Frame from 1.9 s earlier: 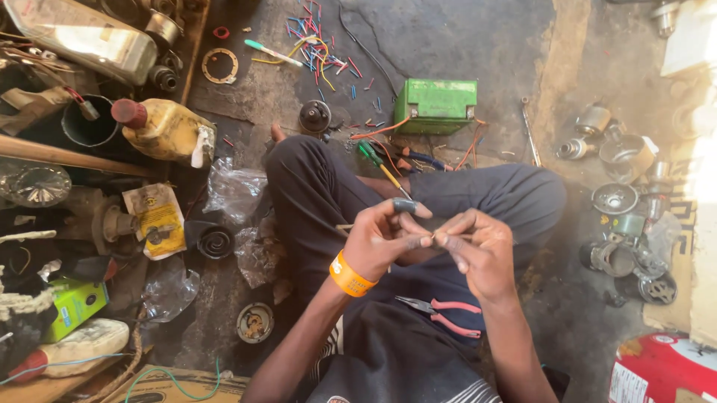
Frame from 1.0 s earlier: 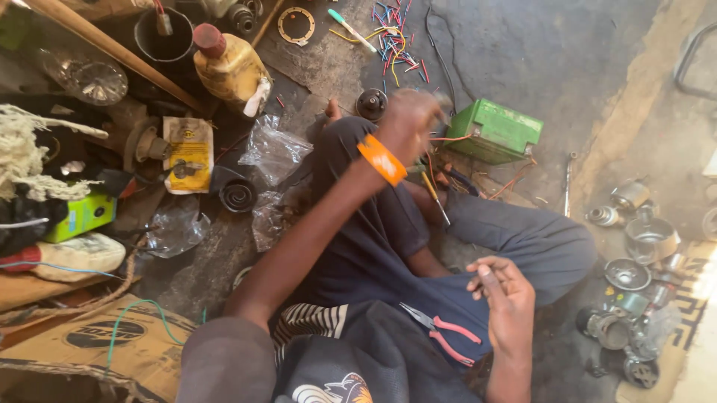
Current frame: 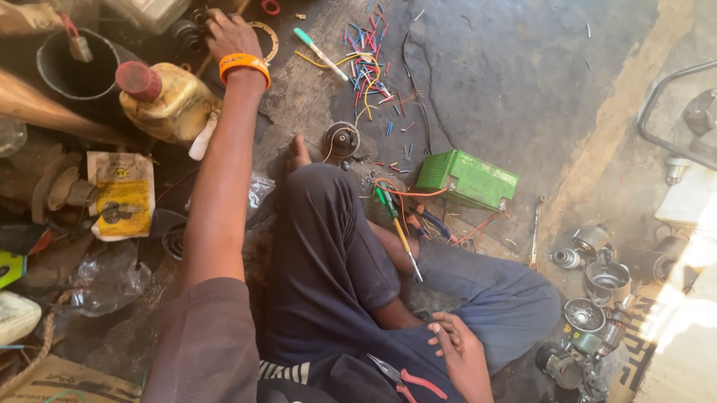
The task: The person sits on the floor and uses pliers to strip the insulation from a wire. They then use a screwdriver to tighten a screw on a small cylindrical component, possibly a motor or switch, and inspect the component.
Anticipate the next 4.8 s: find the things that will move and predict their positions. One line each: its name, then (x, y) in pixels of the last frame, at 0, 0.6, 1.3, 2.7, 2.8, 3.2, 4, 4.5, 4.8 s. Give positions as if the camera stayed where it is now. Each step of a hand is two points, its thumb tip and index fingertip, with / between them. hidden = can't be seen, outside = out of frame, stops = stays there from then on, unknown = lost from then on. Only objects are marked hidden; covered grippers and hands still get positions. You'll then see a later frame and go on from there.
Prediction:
small round metal bearing: (202, 18) (202, 16) (297, 36) (427, 195) (428, 194) (456, 228) (452, 203) (461, 219) (455, 218)
green-handled screwdriver with yellow shaft: (397, 225) (397, 225) (397, 225) (499, 239) (503, 240) (438, 240) (530, 247) (525, 248) (521, 247)
left hand: (236, 21)/(225, 5) (241, 16)/outside (319, 41)/(310, 27) (436, 198)/(440, 185) (437, 198)/(440, 189) (460, 236)/(468, 221) (448, 198)/(453, 190) (454, 221)/(460, 201) (455, 211)/(455, 210)
right hand: (438, 329)/(435, 317) (437, 331)/(433, 320) (436, 328)/(433, 313) (511, 256)/(508, 250) (518, 255)/(513, 250) (465, 240)/(454, 227) (554, 258)/(548, 250) (557, 265)/(552, 260) (555, 265)/(550, 260)

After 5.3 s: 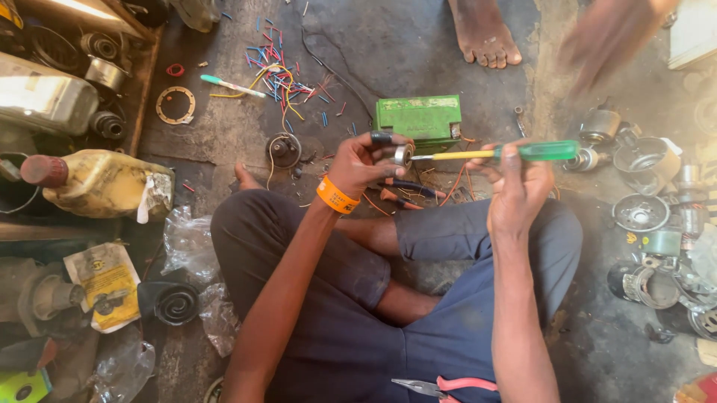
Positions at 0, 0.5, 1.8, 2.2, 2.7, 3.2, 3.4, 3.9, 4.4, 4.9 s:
small round metal bearing: (403, 154) (396, 147) (367, 163) (316, 161) (380, 182) (380, 180) (379, 184) (378, 182) (377, 184) (391, 188)
green-handled screwdriver with yellow shaft: (494, 153) (490, 151) (462, 181) (360, 251) (404, 191) (414, 181) (404, 177) (399, 177) (402, 187) (411, 208)
left hand: (398, 169)/(402, 141) (390, 150)/(391, 127) (362, 178)/(360, 149) (312, 138)/(314, 128) (362, 187)/(378, 151) (372, 189)/(380, 150) (373, 175)/(380, 153) (368, 173)/(383, 154) (362, 183)/(374, 142) (380, 201)/(389, 146)
right hand: (511, 147)/(505, 145) (508, 144)/(508, 138) (445, 173)/(441, 162) (347, 272)/(346, 263) (378, 200)/(391, 167) (383, 192)/(394, 158) (389, 178)/(391, 161) (381, 185)/(387, 169) (377, 199)/(390, 170) (400, 168)/(384, 176)

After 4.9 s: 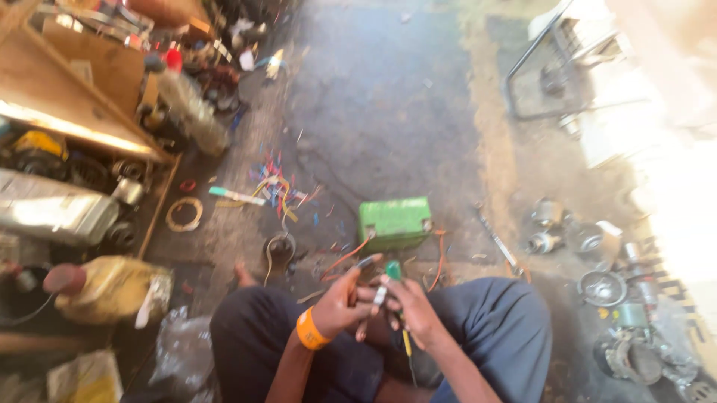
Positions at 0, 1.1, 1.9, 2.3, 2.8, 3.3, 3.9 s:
small round metal bearing: (381, 296) (379, 298) (378, 297) (362, 298) (376, 296) (358, 293) (357, 275)
green-handled screwdriver with yellow shaft: (400, 313) (395, 316) (391, 298) (389, 299) (393, 294) (394, 296) (395, 266)
left hand: (372, 308)/(376, 258) (369, 308)/(373, 266) (372, 308)/(368, 265) (360, 273)/(365, 261) (366, 309)/(369, 261) (351, 269)/(366, 264) (351, 275)/(355, 261)
right hand: (387, 277)/(374, 284) (383, 284)/(373, 287) (380, 285)/(378, 284) (371, 307)/(374, 283) (379, 289)/(380, 286) (407, 267)/(396, 272) (460, 249)/(430, 254)

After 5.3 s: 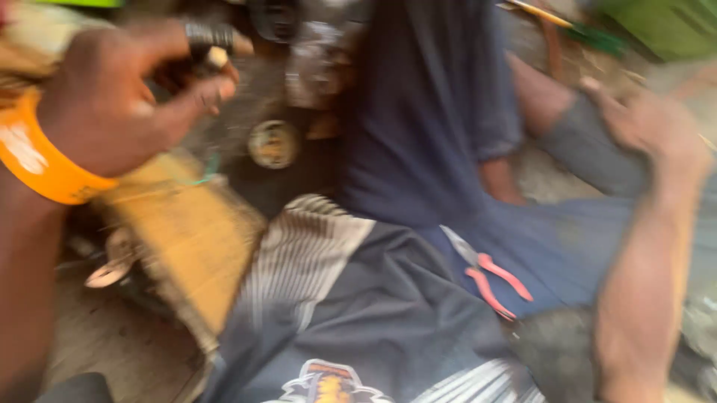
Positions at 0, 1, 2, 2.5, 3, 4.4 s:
small round metal bearing: (211, 60) (502, 92) outside outside outside (671, 55)
left hand: (227, 86)/(240, 48) (489, 129)/(527, 67) outside outside outside outside/(662, 63)
right hand: (601, 91)/(627, 106) (609, 112)/(618, 87) (597, 154)/(604, 149) (591, 129)/(599, 126) (585, 126)/(594, 122) (710, 87)/outside

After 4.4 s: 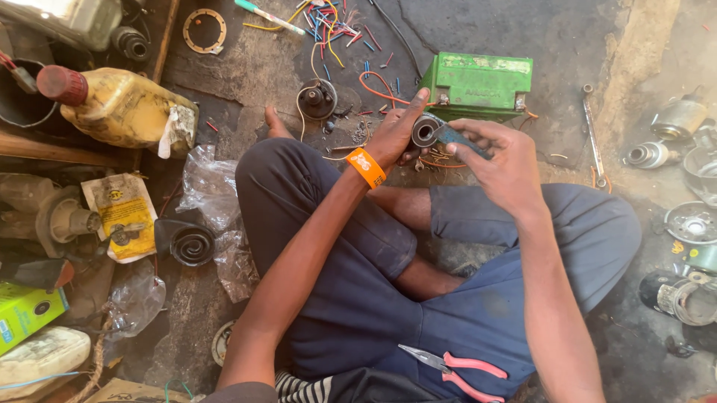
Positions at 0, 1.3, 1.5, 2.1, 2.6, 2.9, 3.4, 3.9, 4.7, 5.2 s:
small round metal bearing: (426, 132) (428, 136) (429, 136) (425, 148) (420, 152) (418, 148) (421, 134) (418, 135) (423, 144) (422, 149)
small dark teal blade tool: (459, 141) (460, 144) (461, 144) (454, 152) (446, 155) (448, 154) (450, 154) (454, 142) (456, 148) (455, 151)
left hand: (421, 93)/(427, 136) (429, 109)/(425, 141) (428, 111)/(425, 140) (429, 123)/(427, 152) (422, 120)/(431, 159) (418, 110)/(432, 136) (413, 98)/(448, 120) (404, 93)/(448, 115) (424, 103)/(448, 132) (433, 115)/(454, 133)
right hand: (451, 148)/(455, 124) (452, 148)/(451, 128) (453, 145)/(453, 125) (450, 155)/(450, 145) (446, 157)/(443, 152) (443, 154)/(445, 144) (440, 152)/(445, 138) (449, 146)/(446, 130) (450, 149)/(449, 133) (448, 152)/(445, 138)

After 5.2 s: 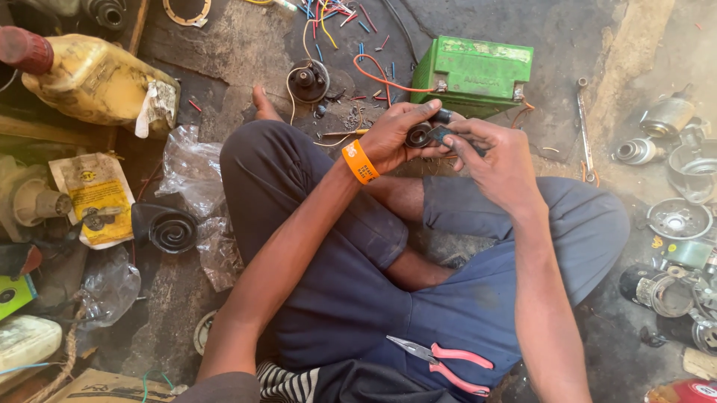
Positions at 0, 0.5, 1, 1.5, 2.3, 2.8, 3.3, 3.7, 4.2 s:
small round metal bearing: (420, 135) (418, 137) (415, 140) (410, 147) (408, 127) (407, 126) (416, 138) (417, 144) (409, 147)
small dark teal blade tool: (455, 139) (449, 141) (446, 148) (440, 151) (422, 142) (437, 134) (449, 138) (448, 144) (436, 148)
left hand: (434, 100)/(453, 120) (437, 107)/(450, 128) (437, 115)/(447, 136) (434, 124)/(441, 143) (412, 89)/(446, 93) (415, 85)/(451, 97) (436, 112)/(463, 115) (439, 122)/(463, 119) (431, 132)/(452, 120)
right hand: (448, 140)/(445, 125) (446, 143)/(445, 128) (441, 145)/(440, 133) (434, 152)/(433, 137) (423, 146)/(426, 124) (437, 142)/(435, 121) (453, 141)/(447, 122) (449, 146)/(446, 130) (438, 150)/(430, 132)

